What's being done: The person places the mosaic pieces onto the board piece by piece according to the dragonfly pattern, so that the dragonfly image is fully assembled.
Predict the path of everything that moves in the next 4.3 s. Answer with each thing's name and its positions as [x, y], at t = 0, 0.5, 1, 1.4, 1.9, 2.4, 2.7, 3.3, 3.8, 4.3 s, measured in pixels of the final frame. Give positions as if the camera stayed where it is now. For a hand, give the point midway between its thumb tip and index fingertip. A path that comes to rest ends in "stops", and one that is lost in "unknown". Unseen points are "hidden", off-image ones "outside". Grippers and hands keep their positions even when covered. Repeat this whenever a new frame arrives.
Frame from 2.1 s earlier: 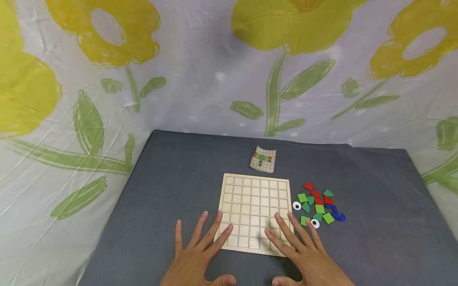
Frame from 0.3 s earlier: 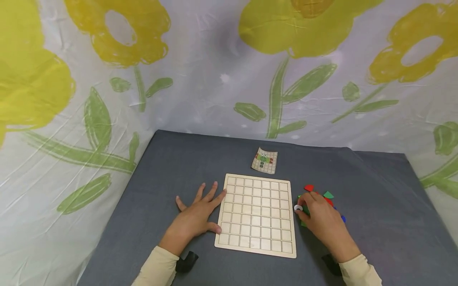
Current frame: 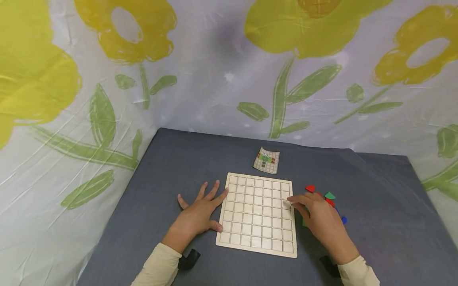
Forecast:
white round eye piece: [291, 203] [272, 195] [262, 188] [251, 189] stops
right hand: [284, 202] [266, 193] [256, 189] [245, 190] [242, 188] [243, 190] [243, 190] [244, 191] [260, 193] [292, 199]

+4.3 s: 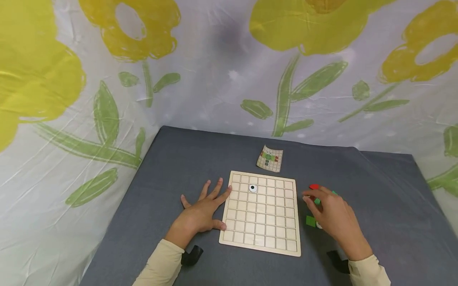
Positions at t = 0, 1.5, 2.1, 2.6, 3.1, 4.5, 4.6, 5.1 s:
white round eye piece: [319, 225] [319, 224] [322, 227] [317, 215] [306, 203] [268, 189] [265, 188] [262, 189]
right hand: [296, 198] [311, 225] [315, 227] [310, 215] [299, 203] [262, 191] [259, 191] [256, 191]

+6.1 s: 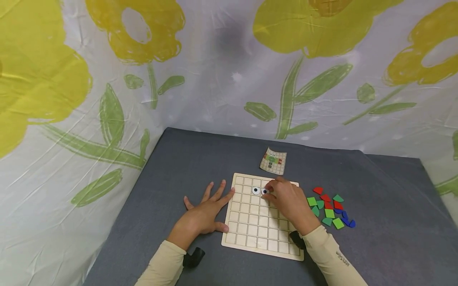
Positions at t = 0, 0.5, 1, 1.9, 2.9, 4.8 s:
right hand: [258, 194] [259, 194] [259, 194] [291, 191] [313, 206] [317, 227]

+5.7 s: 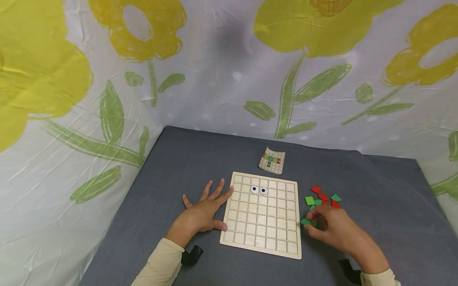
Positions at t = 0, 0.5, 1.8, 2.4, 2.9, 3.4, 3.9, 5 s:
dark green quarter-circle piece: [306, 222] [284, 212] [255, 199] stops
right hand: [299, 222] [280, 213] [250, 201] [249, 201] [249, 202] [251, 202] [267, 200] [313, 205]

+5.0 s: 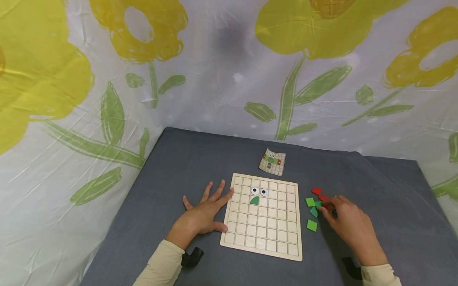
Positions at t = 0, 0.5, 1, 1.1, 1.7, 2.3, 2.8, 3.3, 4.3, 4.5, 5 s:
dark green quarter-circle piece: [318, 204] [318, 204] [318, 204] [318, 204] [316, 202] [313, 199] [290, 196] [270, 201] [263, 201] stops
right hand: [313, 207] [313, 208] [311, 205] [311, 204] [310, 205] [306, 200] [284, 197] [264, 200] [257, 201] stops

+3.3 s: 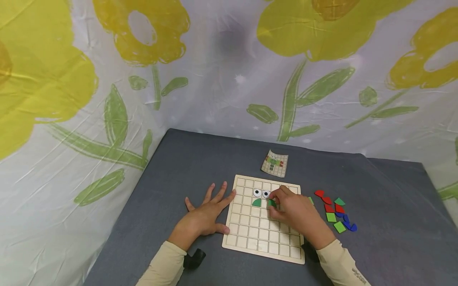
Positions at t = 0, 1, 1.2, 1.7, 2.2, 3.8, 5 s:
right hand: [266, 202] [259, 202] [259, 203] [258, 204] [259, 206] [310, 203] [307, 213]

